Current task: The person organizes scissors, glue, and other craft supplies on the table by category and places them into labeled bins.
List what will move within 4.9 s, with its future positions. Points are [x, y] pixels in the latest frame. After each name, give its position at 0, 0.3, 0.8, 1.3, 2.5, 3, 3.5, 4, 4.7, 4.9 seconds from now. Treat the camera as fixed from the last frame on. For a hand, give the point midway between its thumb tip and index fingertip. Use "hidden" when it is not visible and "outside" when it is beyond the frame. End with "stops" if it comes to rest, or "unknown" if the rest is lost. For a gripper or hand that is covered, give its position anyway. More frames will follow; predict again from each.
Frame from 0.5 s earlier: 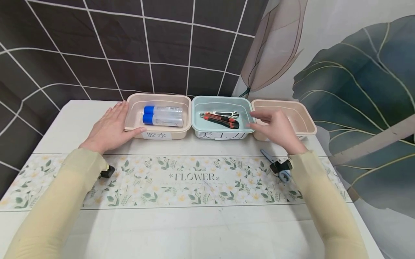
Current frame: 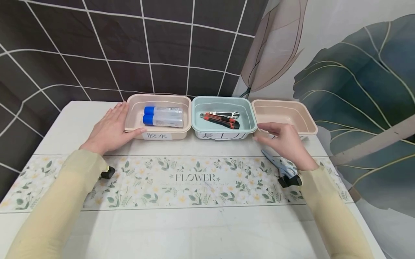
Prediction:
light blue scissors: [278, 165] [278, 165] [278, 165] [278, 165] [279, 166] [278, 166] [278, 166] [278, 164] [283, 148] [285, 141]
right hand: [259, 132] [267, 137] [280, 147] [287, 161] [288, 174] [288, 173] [287, 174] [286, 172] [291, 158] [294, 151]

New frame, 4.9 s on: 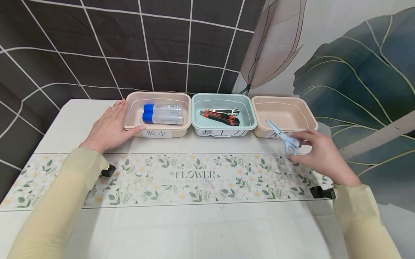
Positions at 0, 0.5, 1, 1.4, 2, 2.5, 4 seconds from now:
light blue scissors: [285, 137] [292, 113] [297, 93] [299, 89] [286, 109] [278, 120] [276, 120]
right hand: [294, 148] [300, 124] [305, 103] [305, 99] [292, 116] [293, 110] [273, 94]

